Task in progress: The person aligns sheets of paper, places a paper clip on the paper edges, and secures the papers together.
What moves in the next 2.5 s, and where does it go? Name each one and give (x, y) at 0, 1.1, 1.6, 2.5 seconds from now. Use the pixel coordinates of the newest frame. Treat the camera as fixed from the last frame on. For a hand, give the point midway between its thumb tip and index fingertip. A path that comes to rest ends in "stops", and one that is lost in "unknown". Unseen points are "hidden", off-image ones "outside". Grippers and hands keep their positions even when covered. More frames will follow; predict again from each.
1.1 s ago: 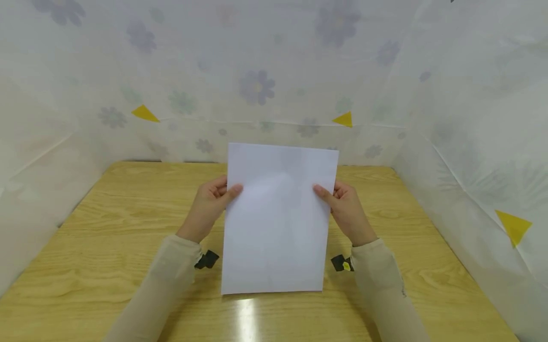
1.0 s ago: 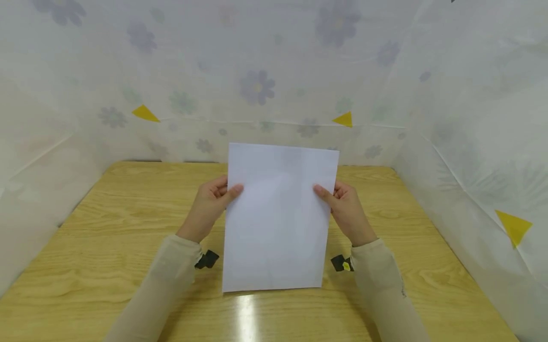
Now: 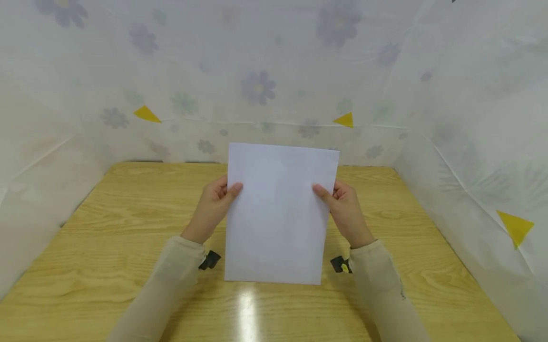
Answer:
left hand: (245, 183) (237, 177) stops
right hand: (317, 185) (314, 188) (320, 184) (335, 177)

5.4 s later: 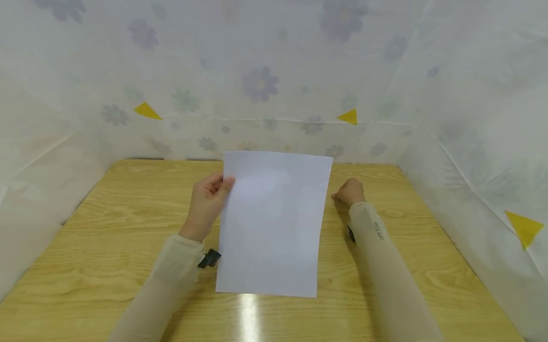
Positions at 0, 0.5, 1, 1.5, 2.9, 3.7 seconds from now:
green paper clip: (334, 198) (334, 198) (335, 197) (336, 195) (337, 183) (341, 175)
right hand: (338, 196) (339, 193) (339, 194) (341, 189) (342, 178) (344, 170)

